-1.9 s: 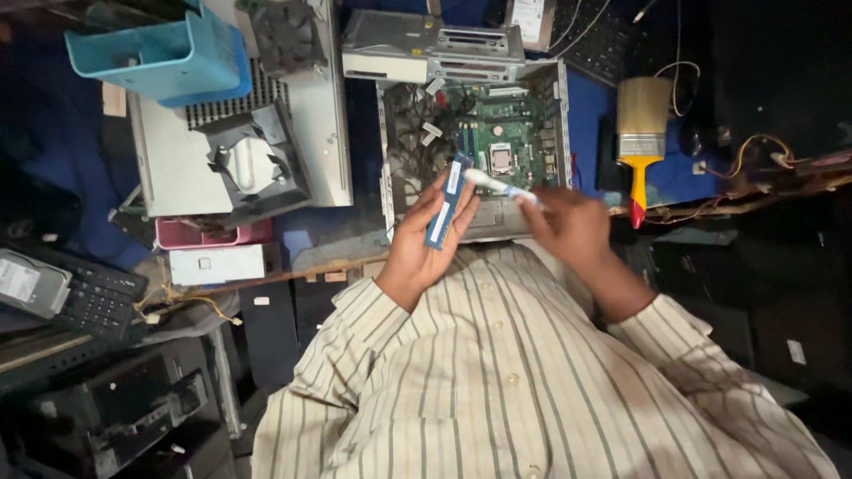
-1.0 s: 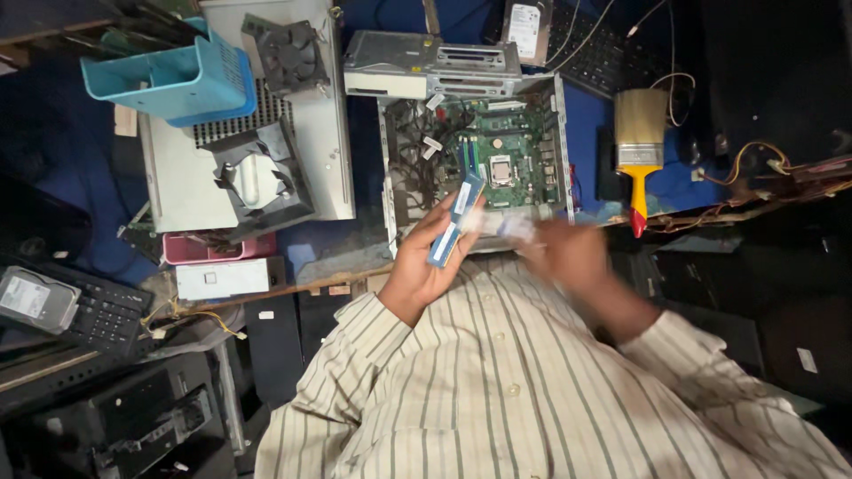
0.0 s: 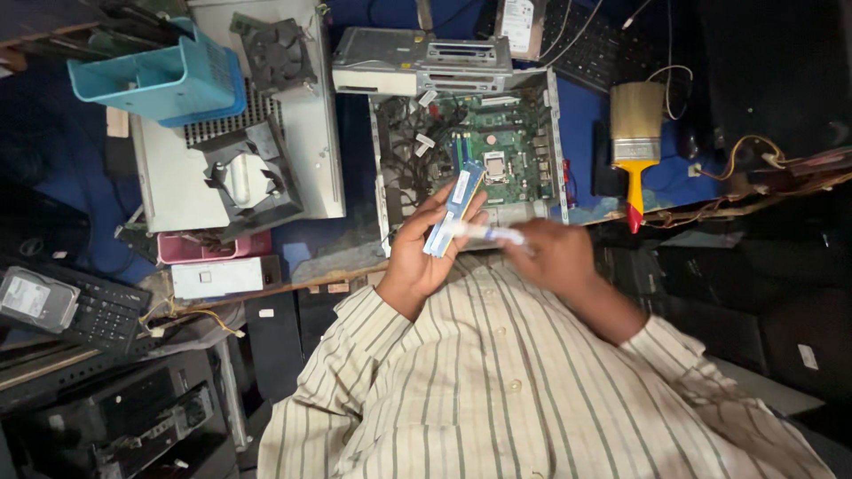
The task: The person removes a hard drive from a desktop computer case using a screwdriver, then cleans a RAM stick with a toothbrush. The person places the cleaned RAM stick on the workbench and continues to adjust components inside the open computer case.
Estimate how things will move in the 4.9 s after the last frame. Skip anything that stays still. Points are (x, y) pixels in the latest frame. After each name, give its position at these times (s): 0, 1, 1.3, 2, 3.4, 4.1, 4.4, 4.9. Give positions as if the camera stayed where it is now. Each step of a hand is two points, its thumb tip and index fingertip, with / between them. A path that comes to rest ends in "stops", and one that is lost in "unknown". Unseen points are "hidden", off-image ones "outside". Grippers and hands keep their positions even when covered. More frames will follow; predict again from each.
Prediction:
blue RAM stick: (454, 210) (474, 194) (496, 217) (497, 214) (511, 226) (514, 230) (516, 233) (501, 233)
white and blue toothbrush: (499, 234) (572, 182) (587, 217) (582, 241) (591, 209) (592, 202) (596, 185) (598, 176)
left hand: (441, 212)/(461, 179) (474, 202)/(469, 187) (482, 227)/(483, 224) (493, 234)/(487, 234) (505, 245)/(501, 243) (508, 245)/(502, 246) (512, 247)/(506, 249) (487, 232)/(487, 229)
right hand: (502, 236)/(512, 228) (567, 199)/(560, 205) (572, 230)/(574, 229) (564, 252)/(568, 238) (569, 222)/(572, 212) (572, 212)/(579, 201) (574, 210)/(581, 200) (575, 192)/(591, 188)

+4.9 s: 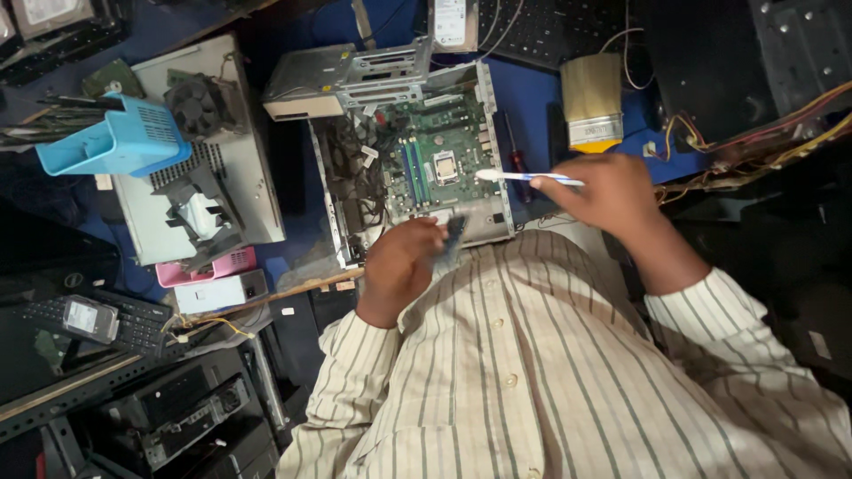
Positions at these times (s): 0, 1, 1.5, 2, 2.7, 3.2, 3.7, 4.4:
blue RAM stick: (451, 241) (445, 218) (451, 226) (456, 242) (430, 240) (426, 254) (397, 255) (387, 235)
white and blue toothbrush: (528, 177) (511, 242) (511, 222) (512, 214) (547, 149) (514, 139) stops
left hand: (439, 241)/(436, 239) (439, 215)/(438, 193) (447, 225)/(447, 203) (454, 238)/(456, 219) (425, 239)/(424, 223) (414, 267)/(431, 241) (392, 266)/(401, 239) (381, 245)/(385, 218)
right hand: (535, 186)/(553, 179) (523, 241)/(533, 224) (523, 226)/(536, 211) (521, 222)/(531, 210) (547, 175)/(556, 164) (514, 173)/(516, 163) (430, 242)/(423, 228) (418, 224)/(409, 218)

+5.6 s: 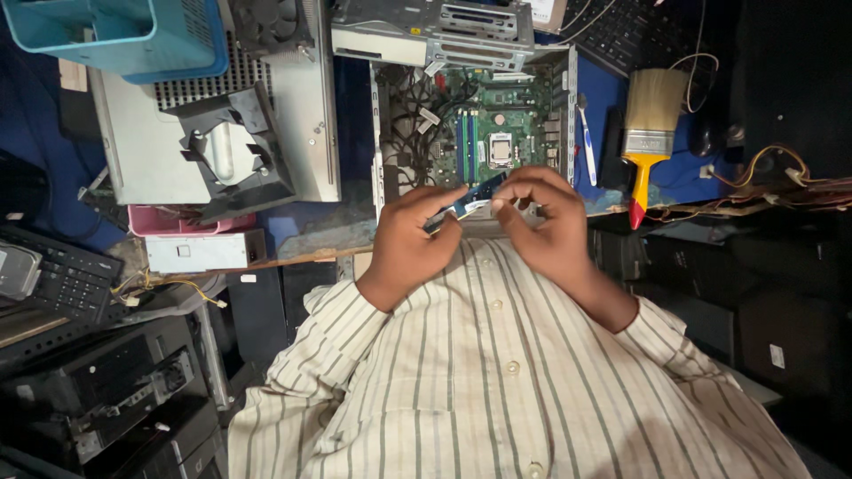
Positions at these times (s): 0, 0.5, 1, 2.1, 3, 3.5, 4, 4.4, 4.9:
blue RAM stick: (466, 202) (463, 205) (467, 201) (466, 207) (459, 195) (477, 187) (512, 187) (531, 194) (545, 196)
white and blue toothbrush: (587, 138) (587, 138) (587, 138) (587, 138) (583, 123) (582, 125) (603, 182) (611, 207) (636, 198)
left hand: (452, 217)/(464, 188) (463, 213)/(464, 188) (460, 210)/(463, 192) (468, 216)/(464, 202) (439, 218)/(450, 182) (469, 211)/(467, 183) (506, 203)/(505, 174) (522, 208)/(522, 181) (531, 210)/(534, 191)
right hand: (501, 205)/(501, 197) (494, 201)/(494, 196) (491, 194)/(508, 173) (486, 211)/(479, 192) (590, 143)/(598, 132) (580, 142)/(590, 137) (594, 191)/(594, 170) (605, 201)/(611, 199) (628, 197)/(629, 186)

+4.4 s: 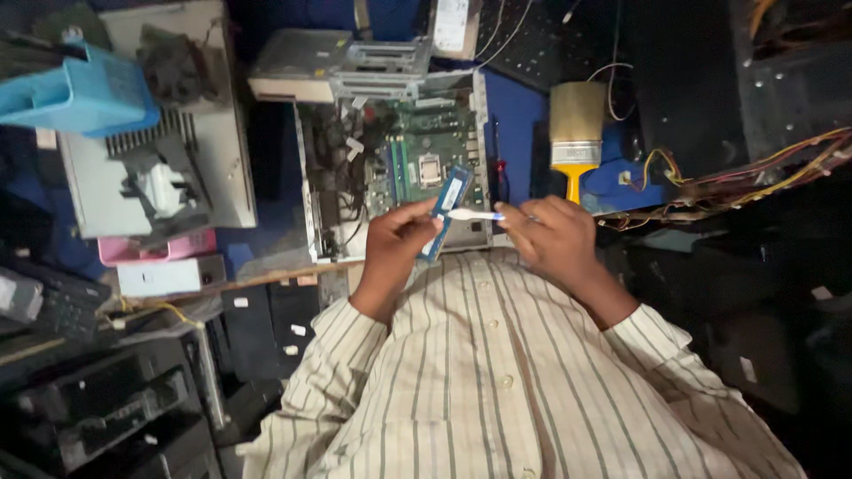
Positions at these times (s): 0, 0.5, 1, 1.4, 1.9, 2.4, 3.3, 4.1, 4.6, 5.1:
blue RAM stick: (446, 213) (455, 214) (449, 208) (432, 204) (433, 211) (441, 223) (447, 217) (445, 220) (404, 230) (339, 210)
white and blue toothbrush: (495, 216) (521, 201) (549, 158) (478, 209) (495, 190) (512, 181) (509, 156) (496, 186) (518, 170) (492, 156)
left hand: (438, 227)/(437, 202) (445, 228)/(446, 209) (439, 220)/(436, 203) (429, 215)/(424, 201) (431, 219)/(429, 205) (436, 228)/(438, 214) (439, 231)/(439, 215) (436, 232)/(437, 218) (399, 240)/(396, 227) (336, 231)/(326, 217)
right hand: (507, 212)/(510, 210) (526, 206)/(523, 196) (537, 181)/(536, 171) (487, 227)/(486, 219) (496, 219)/(493, 208) (507, 210)/(506, 198) (521, 187)/(522, 174) (510, 212)/(510, 204) (540, 187)/(543, 180) (542, 170)/(554, 159)

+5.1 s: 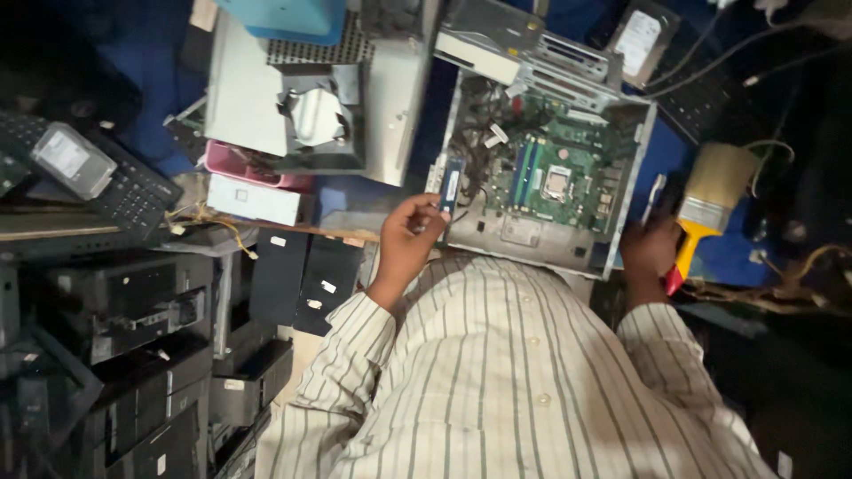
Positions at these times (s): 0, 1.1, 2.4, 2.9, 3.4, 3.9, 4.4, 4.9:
blue RAM stick: (450, 194) (391, 98) (397, 120) stops
red and blue handled screwdriver: hidden hidden (598, 206) (574, 211) (590, 209) stops
left hand: (446, 216)/(440, 197) (378, 129)/(381, 121) (467, 232)/(471, 218) stops
right hand: (639, 220)/(656, 213) (622, 227)/(626, 227) (593, 217)/(597, 201) (569, 224)/(570, 202) (585, 220)/(594, 199) (571, 226)/(574, 206) (583, 219)/(588, 199) (580, 222)/(586, 201)

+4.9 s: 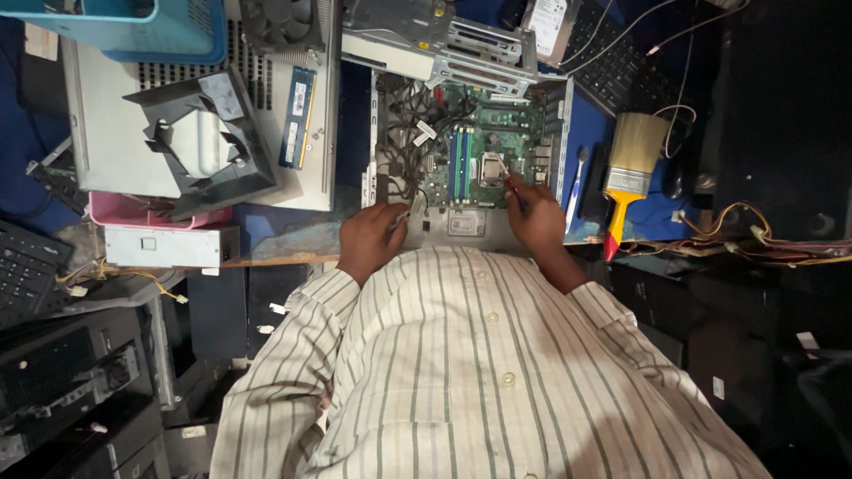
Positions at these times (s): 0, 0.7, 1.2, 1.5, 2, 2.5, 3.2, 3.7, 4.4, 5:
red and blue handled screwdriver: (511, 184) (513, 182) (511, 182) (508, 188) (511, 188) (513, 182) (549, 183) (503, 194) (508, 204) (511, 227)
left hand: (403, 221)/(406, 208) (403, 222)/(405, 208) (404, 222)/(406, 208) (403, 222)/(406, 208) (403, 222)/(406, 208) (402, 221)/(405, 208) (403, 220)/(405, 204) (399, 219)/(399, 206) (419, 209)/(419, 187) (437, 170)/(445, 164)
right hand: (510, 196)/(513, 174) (511, 194)/(513, 171) (511, 195)/(513, 174) (508, 199)/(507, 182) (512, 202)/(515, 180) (512, 198)/(514, 178) (548, 200)/(549, 186) (503, 207)/(507, 190) (511, 221)/(513, 200) (520, 248)/(521, 228)

